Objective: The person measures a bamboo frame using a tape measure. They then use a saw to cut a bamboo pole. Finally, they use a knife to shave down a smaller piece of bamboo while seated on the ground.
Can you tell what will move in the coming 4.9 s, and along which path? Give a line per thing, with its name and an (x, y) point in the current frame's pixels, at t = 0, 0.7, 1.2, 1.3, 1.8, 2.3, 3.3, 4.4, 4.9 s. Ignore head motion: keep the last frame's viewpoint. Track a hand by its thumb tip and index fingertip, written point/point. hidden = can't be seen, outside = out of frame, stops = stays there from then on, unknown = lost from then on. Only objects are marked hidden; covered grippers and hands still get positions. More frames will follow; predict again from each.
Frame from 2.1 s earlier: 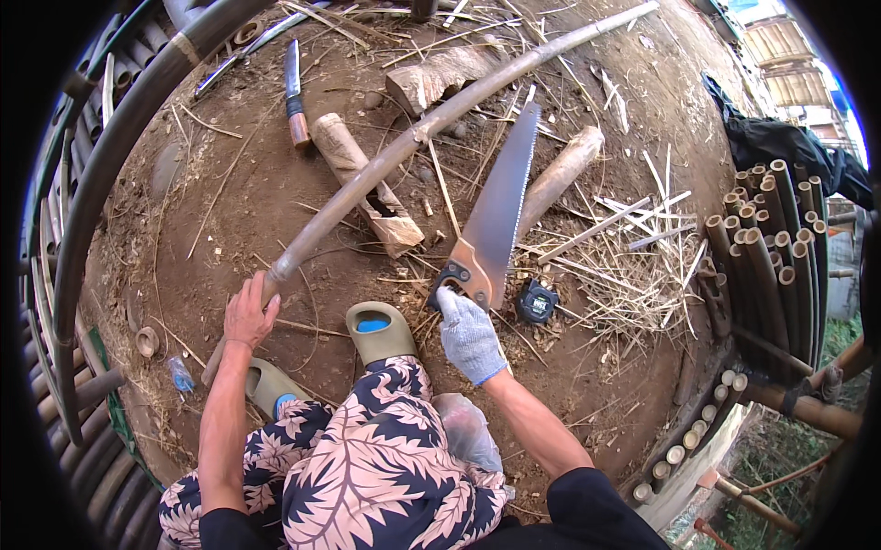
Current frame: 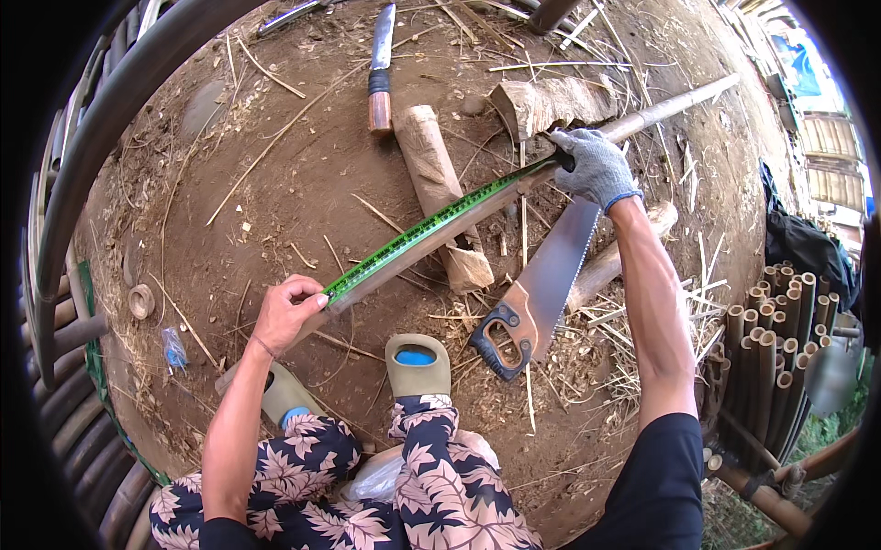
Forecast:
long bamboo pole: (502, 197) (511, 197) (472, 210) (472, 210) (482, 201) (476, 205) (464, 209) (473, 197) (477, 193)
hand saw: (544, 289) (544, 289) (544, 289) (544, 289) (605, 310) (464, 362) (438, 324) (423, 292) (412, 274)
black tape measure: (564, 157) (569, 159) (544, 398) (546, 401) (555, 419) stops
left hand: (324, 300)/(321, 299) (323, 299)/(321, 294) (432, 311)/(418, 269) (369, 295)/(340, 250) (383, 275)/(363, 259) (384, 256)/(359, 266) (379, 255)/(357, 263) (382, 240)/(356, 262) (376, 237)/(355, 254)
right hand: (565, 167)/(558, 137) (568, 168)/(565, 141) (537, 410)/(547, 385) (534, 399)/(552, 367) (578, 371)/(627, 346) (517, 443)/(526, 415) (487, 409)/(496, 378) (468, 378)/(473, 345) (459, 366)/(466, 330)

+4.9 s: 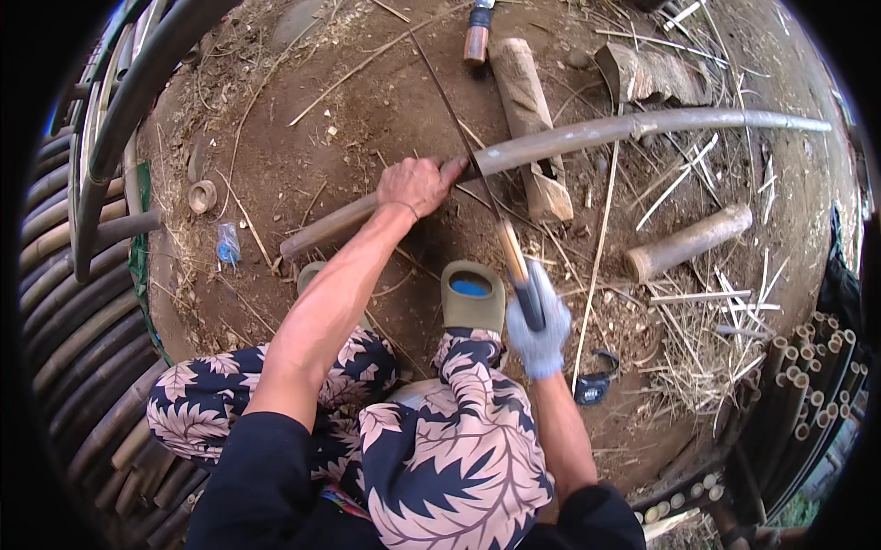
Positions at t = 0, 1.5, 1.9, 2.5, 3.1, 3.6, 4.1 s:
long bamboo pole: (564, 140) (716, 146) (716, 146) (696, 122) (577, 120) (553, 131) (502, 142)
hand saw: (491, 199) (586, 232) (611, 254) (565, 225) (691, 247) (689, 230) (689, 230)
black tape measure: (592, 386) (592, 386) (592, 386) (592, 386) (592, 386) (584, 384) (483, 270)
short bamboo piece: hidden (378, 159) (521, 236) (723, 350) stops
left hand: (461, 159)/(435, 175) (377, 13)/(403, 19) (599, 167)/(586, 175) (481, 181)/(474, 155) (275, 259)/(271, 225) (332, 219)/(332, 187) (494, 261)/(492, 243)
right hand: (518, 300)/(533, 265) (541, 341)/(545, 336) (555, 371)/(550, 327) (505, 335)/(524, 333) (625, 312)/(638, 322) (572, 379)/(603, 365) (487, 290)/(488, 238)

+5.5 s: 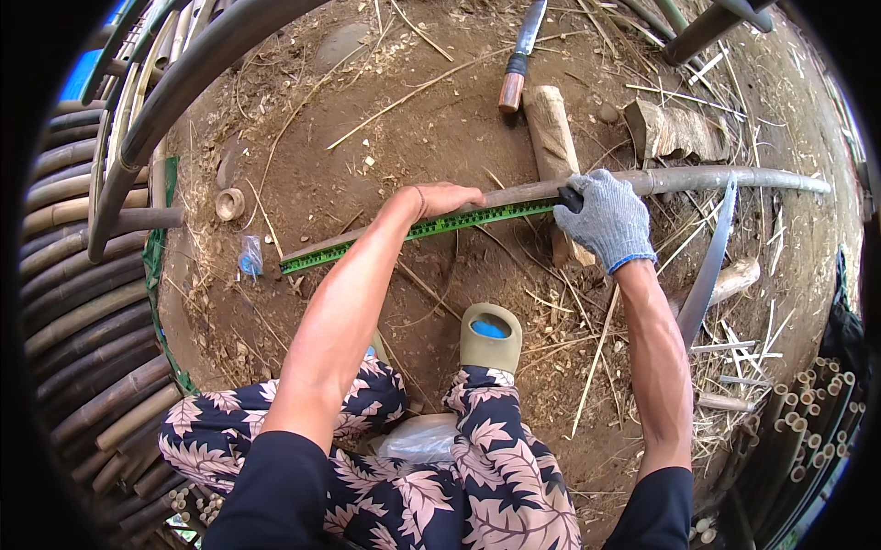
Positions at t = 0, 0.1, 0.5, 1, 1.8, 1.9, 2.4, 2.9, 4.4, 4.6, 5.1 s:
long bamboo pole: (551, 190) (549, 190) (549, 189) (548, 189) (608, 184) (618, 179) (594, 185) (583, 187) (571, 183) stops
hand saw: (708, 275) (708, 275) (708, 275) (708, 275) (708, 275) (708, 275) (702, 318) (552, 342) (545, 326) (515, 232) (538, 292)
black tape measure: (570, 199) (570, 199) (571, 198) (572, 198) (557, 347) (572, 361) (569, 377) stops
left hand: (485, 203)/(473, 207) (483, 205)/(471, 209) (488, 207)/(473, 206) (488, 207)/(471, 208) (481, 200)/(465, 201) (481, 202)/(466, 203) (498, 199)/(480, 200) (496, 197)/(488, 195) (496, 224)/(475, 213) (486, 231)/(475, 214) (478, 228)/(476, 211)
right hand: (563, 211)/(579, 192) (562, 211)/(579, 191) (562, 210)/(579, 191) (563, 210)/(578, 190) (548, 356)/(568, 346) (572, 362)/(599, 346) (664, 395)/(698, 378) (562, 447)/(585, 422) (560, 430)/(569, 403) (536, 341)/(556, 302) (559, 386)/(574, 356)

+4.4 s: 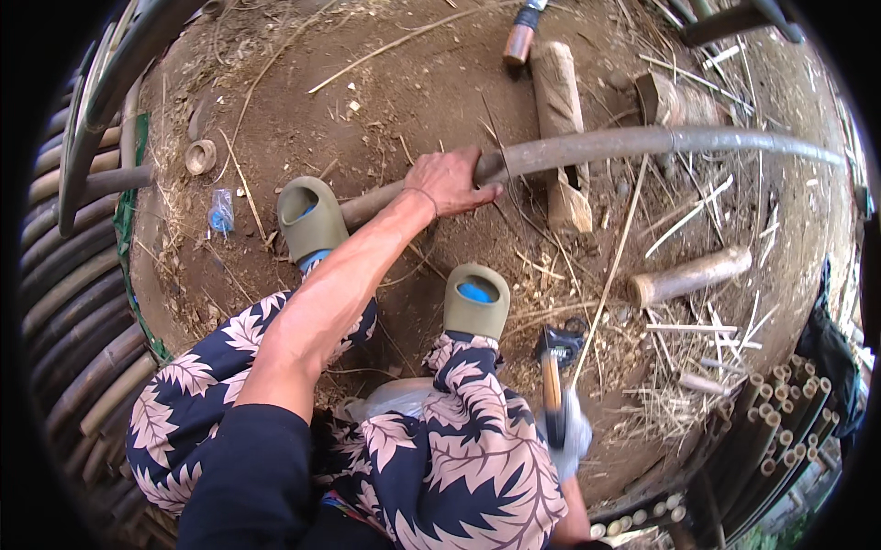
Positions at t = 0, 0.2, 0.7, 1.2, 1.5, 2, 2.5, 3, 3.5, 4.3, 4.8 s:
long bamboo pole: (578, 148) (586, 152) (584, 149) (586, 149) (574, 115) (581, 123) (573, 130) (575, 125) (679, 97) (580, 144) (553, 135)
hand saw: (540, 296) (514, 193) (532, 259) (543, 299) (537, 265) (536, 241) (546, 283) (553, 297) (578, 220) (681, 308) (635, 293)
short bamboo piece: hidden hidden hidden hidden hidden hidden hidden hidden (387, 185) (420, 152) (437, 144)
left hand: (491, 183)/(468, 169) (478, 189)/(468, 170) (471, 186)/(469, 168) (474, 181)/(471, 164) (471, 160)/(461, 140) (466, 168)/(459, 148) (468, 172)/(462, 159) (467, 171)/(459, 153) (483, 213)/(474, 175) (335, 268)/(330, 225) (373, 141)/(381, 111)
right hand: (546, 404)/(557, 377) (527, 310)/(551, 271) (546, 359)/(564, 329) (555, 400)/(562, 376) (546, 369)/(563, 338) (555, 339)/(570, 310) (562, 375)/(571, 354) (557, 391)/(575, 366) (575, 363)/(612, 336) (629, 419)/(663, 389) (602, 406)/(631, 382)

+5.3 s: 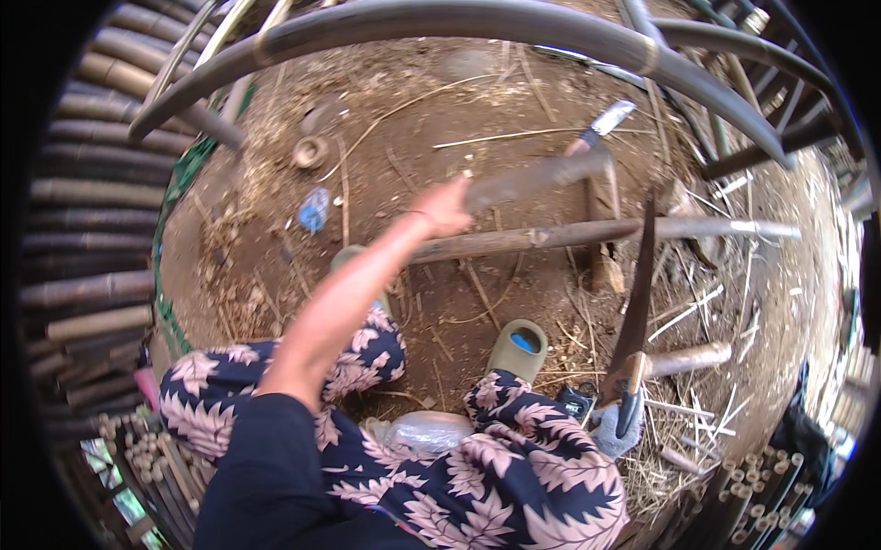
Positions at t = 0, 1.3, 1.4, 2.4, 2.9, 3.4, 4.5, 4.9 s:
long bamboo pole: (585, 232) (585, 232) (585, 232) (585, 232) (618, 231) (618, 234) stops
hand saw: (637, 316) (643, 308) (642, 307) (658, 305) (650, 321) (603, 290) (578, 262) (578, 252)
short bamboo piece: (502, 188) (498, 234) (498, 234) (457, 200) (458, 181) stops
left hand: (472, 221)/(465, 184) (486, 254)/(486, 232) (486, 254)/(486, 232) (434, 218)/(429, 195) (549, 261)/(534, 235) (564, 234)/(536, 232) (543, 251)/(540, 233) (538, 254)/(537, 240)
right hand: (618, 407)/(641, 387) (641, 410)/(664, 387) (641, 411)/(664, 389) (649, 401)/(671, 378) (637, 433)/(658, 413) (598, 388)/(628, 363) (578, 360)/(597, 334) (576, 352)/(596, 326)

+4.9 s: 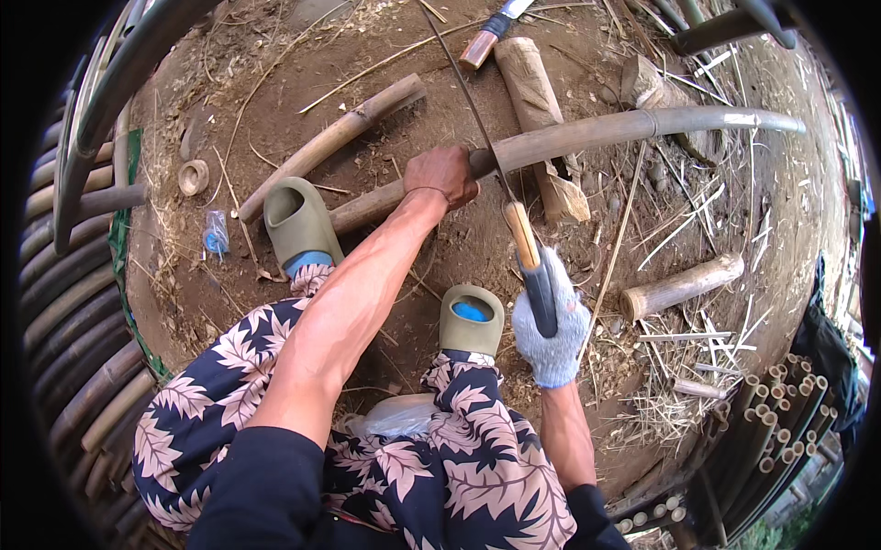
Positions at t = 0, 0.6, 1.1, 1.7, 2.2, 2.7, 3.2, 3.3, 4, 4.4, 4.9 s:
long bamboo pole: (571, 137) (562, 137) (561, 129) (560, 134) (558, 126) (559, 128) (556, 123) (558, 131) (574, 109) (644, 88) (644, 88)
hand saw: (501, 179) (539, 297) (534, 287) (497, 171) (523, 239) (527, 261) (529, 260) (536, 289) (497, 169) (496, 219) (658, 267)
short bamboo piece: hidden hidden hidden hidden hidden hidden hidden hidden hidden (375, 169) (351, 120)
left hand: (460, 188)/(456, 170) (460, 188)/(455, 172) (459, 180)/(454, 165) (459, 184)/(453, 171) (458, 175)/(447, 161) (459, 180)/(449, 161) (461, 187)/(447, 164) (458, 188)/(444, 165) (450, 180)/(440, 139) (435, 167)/(424, 144) (395, 85)/(375, 51)
right hand: (527, 313)/(548, 275) (554, 384)/(569, 354) (556, 376)/(569, 343) (530, 285)/(546, 248) (551, 341)/(564, 308) (555, 361)/(567, 329) (552, 358)/(568, 328) (555, 374)/(570, 346) (521, 290)/(549, 249) (518, 316)/(537, 279) (619, 396)/(655, 375)

